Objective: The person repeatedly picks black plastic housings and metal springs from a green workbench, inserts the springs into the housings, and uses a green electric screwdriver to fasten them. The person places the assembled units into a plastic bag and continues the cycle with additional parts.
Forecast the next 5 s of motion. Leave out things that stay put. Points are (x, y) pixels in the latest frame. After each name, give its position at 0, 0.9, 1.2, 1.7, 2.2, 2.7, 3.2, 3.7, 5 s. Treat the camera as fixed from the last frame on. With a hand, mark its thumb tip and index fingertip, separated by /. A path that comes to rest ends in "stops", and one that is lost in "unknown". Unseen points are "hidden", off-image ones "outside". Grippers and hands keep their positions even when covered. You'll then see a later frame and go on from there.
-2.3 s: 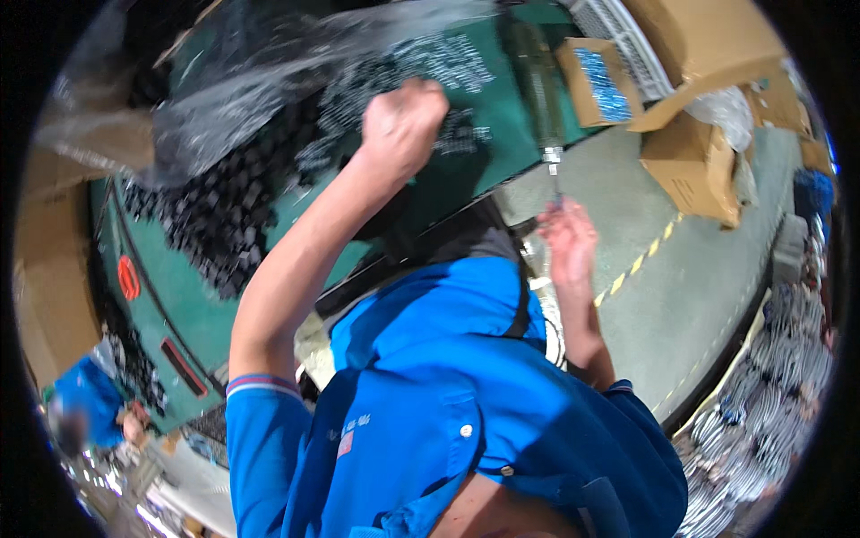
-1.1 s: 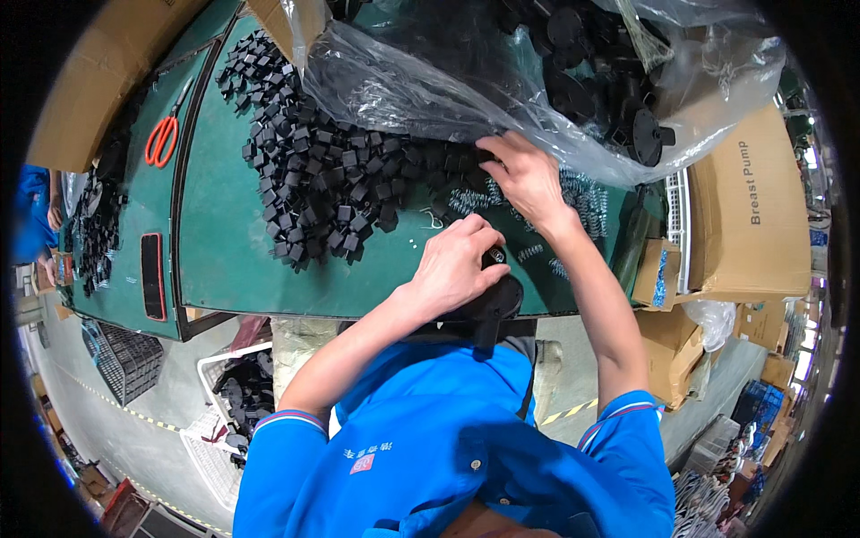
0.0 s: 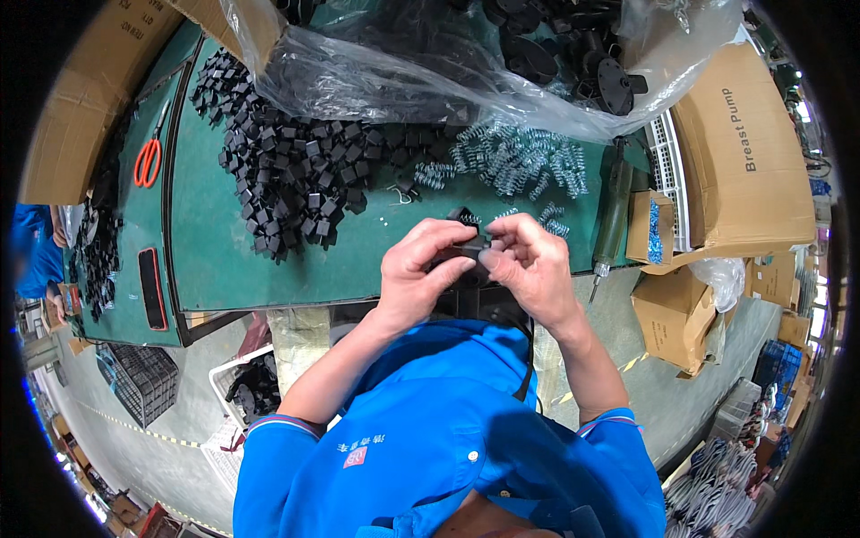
black round plastic housing: (470, 272) (469, 266) (471, 262) (471, 299) (491, 318) (471, 302) (463, 286) (445, 259) (438, 263)
green electric screwdriver: (613, 208) (613, 208) (613, 208) (613, 208) (613, 208) (613, 208) (613, 208) (611, 200) (685, 272)
small black plastic cap: (490, 258) (485, 217) (479, 216) (494, 255) (519, 269) (515, 274) (489, 258) (505, 263) (485, 258)
left hand: (469, 265)/(470, 232) (456, 255)/(444, 219) (444, 232)/(454, 222) (465, 267)/(477, 255) (495, 288)/(504, 277) (496, 286)/(497, 253) (483, 279)/(491, 244) (491, 277)/(491, 253) (476, 276)/(481, 245)
right hand: (476, 260)/(486, 235) (483, 225)/(490, 210) (473, 225)/(484, 207) (486, 266)/(503, 249) (508, 277)/(526, 265) (506, 285)/(521, 269) (497, 275)/(504, 258) (584, 210)/(626, 197) (648, 263)/(674, 210)

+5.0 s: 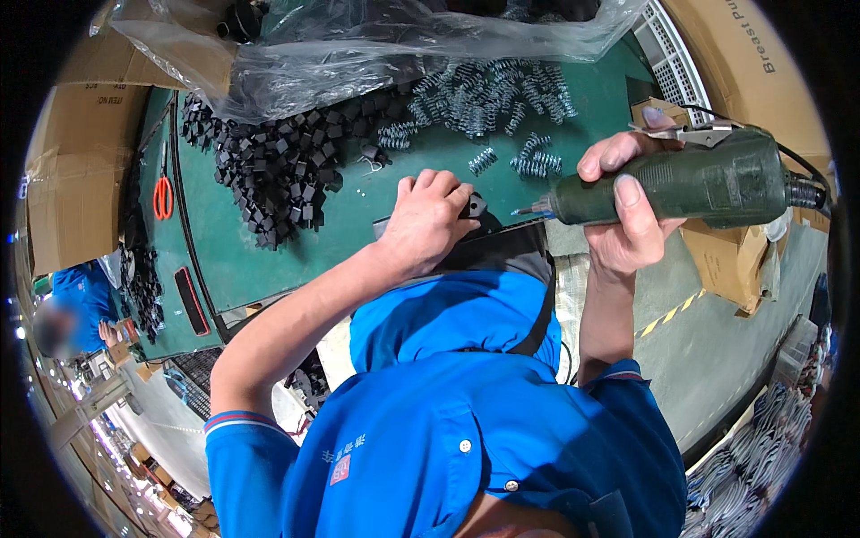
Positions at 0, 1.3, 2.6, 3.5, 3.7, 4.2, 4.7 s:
black round plastic housing: (433, 219) (421, 219) (432, 216) (448, 216) (442, 218) (454, 233) (439, 262)
green electric screwdriver: (679, 184) (668, 202) (674, 204) (618, 136) (611, 131) (611, 139) (611, 139)
small black plastic cap: (474, 206) (478, 218) (492, 216) (492, 219) (492, 218) (475, 216) (472, 219)
left hand: (469, 226)/(467, 193) (467, 241)/(465, 210) (472, 237)/(469, 215) (481, 238)/(483, 189) (477, 237)/(485, 192) (469, 236)/(473, 199) (429, 217)/(457, 222)
right hand: (626, 179)/(654, 105) (603, 205)/(638, 107) (628, 208)/(657, 119) (607, 142)/(625, 140) (593, 142)/(628, 135) (483, 237)/(486, 210) (464, 234)/(478, 211)

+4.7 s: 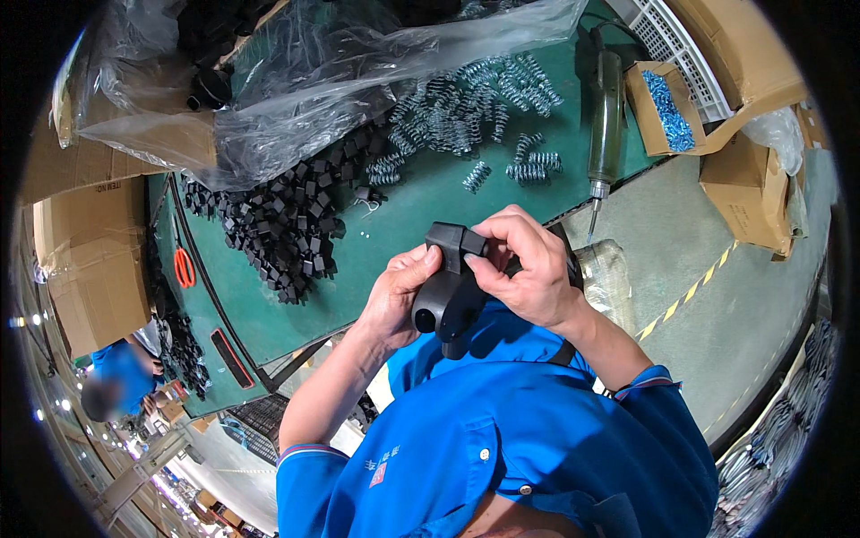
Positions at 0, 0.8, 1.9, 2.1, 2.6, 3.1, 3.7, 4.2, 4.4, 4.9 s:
black round plastic housing: (450, 293) (451, 249) (452, 246) (450, 244) (440, 238) (448, 243) (440, 241) (441, 240) stops
small black plastic cap: (474, 243) (474, 228) (481, 224) (482, 223) (492, 228) (479, 233) (490, 232) (482, 229) (484, 230) (499, 235)
left hand: (431, 251)/(462, 248) (465, 253)/(468, 209) (474, 248)/(467, 213) (475, 250)/(468, 214) (479, 245)/(473, 225) (473, 256)/(471, 210) (478, 256)/(471, 218) (475, 264)/(470, 193) (468, 269)/(461, 206) (476, 251)/(460, 214)
right hand: (470, 260)/(478, 235) (494, 233)/(488, 216) (496, 243)/(487, 216) (499, 232)/(492, 218) (505, 239)/(497, 218) (499, 230)/(491, 221) (496, 258)/(486, 213) (484, 234)/(490, 222) (487, 244)/(486, 217) (531, 208)/(530, 175)

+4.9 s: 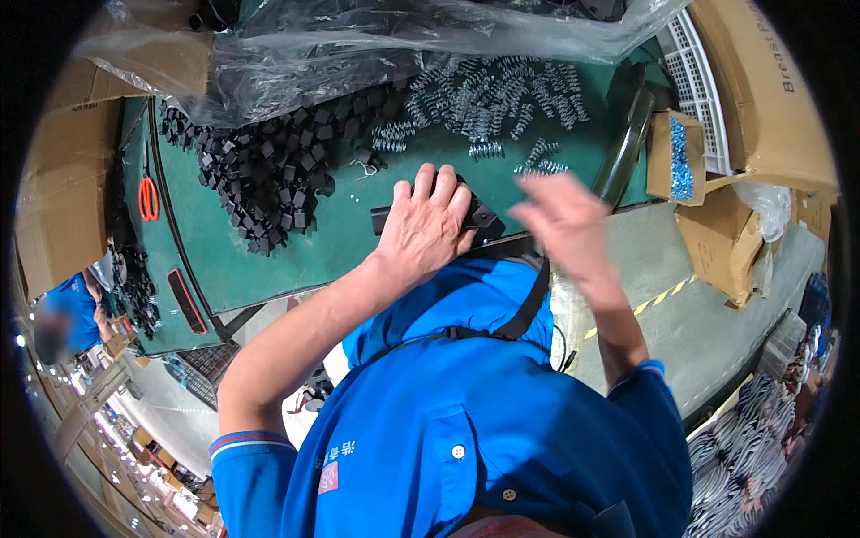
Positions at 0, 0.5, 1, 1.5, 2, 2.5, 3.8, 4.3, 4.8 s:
black round plastic housing: (437, 218) (445, 205) (446, 202) (446, 201) (446, 202) (449, 204) hidden hidden hidden
black round plastic housing: hidden hidden hidden hidden hidden hidden outside outside (389, 237)
green electric screwdriver: (626, 148) (631, 143) (679, 209) (638, 219) (607, 252) (583, 238) (631, 129) stops
small black plastic cap: (489, 225) (493, 214) (501, 213) (501, 208) (502, 213) hidden hidden hidden hidden
small blue screw: hidden hidden (516, 216) (486, 222) hidden hidden hidden hidden hidden
small blue screw: hidden hidden hidden hidden hidden hidden hidden (595, 247) (588, 220)
left hand: (463, 234)/(456, 195) (473, 227)/(480, 190) (475, 220)/(482, 182) (478, 218)/(483, 180) (480, 217)/(485, 181) (476, 224)/(488, 183) (349, 96)/(343, 74) outside (400, 200)/(384, 181)
right hand: (529, 210)/(537, 178) (610, 141)/(641, 136) (661, 205)/(696, 120) (589, 209)/(625, 118) (518, 225)/(561, 157) (515, 267)/(500, 176) (675, 159)/(680, 159) (594, 252)/(598, 245) (579, 225)/(591, 212)

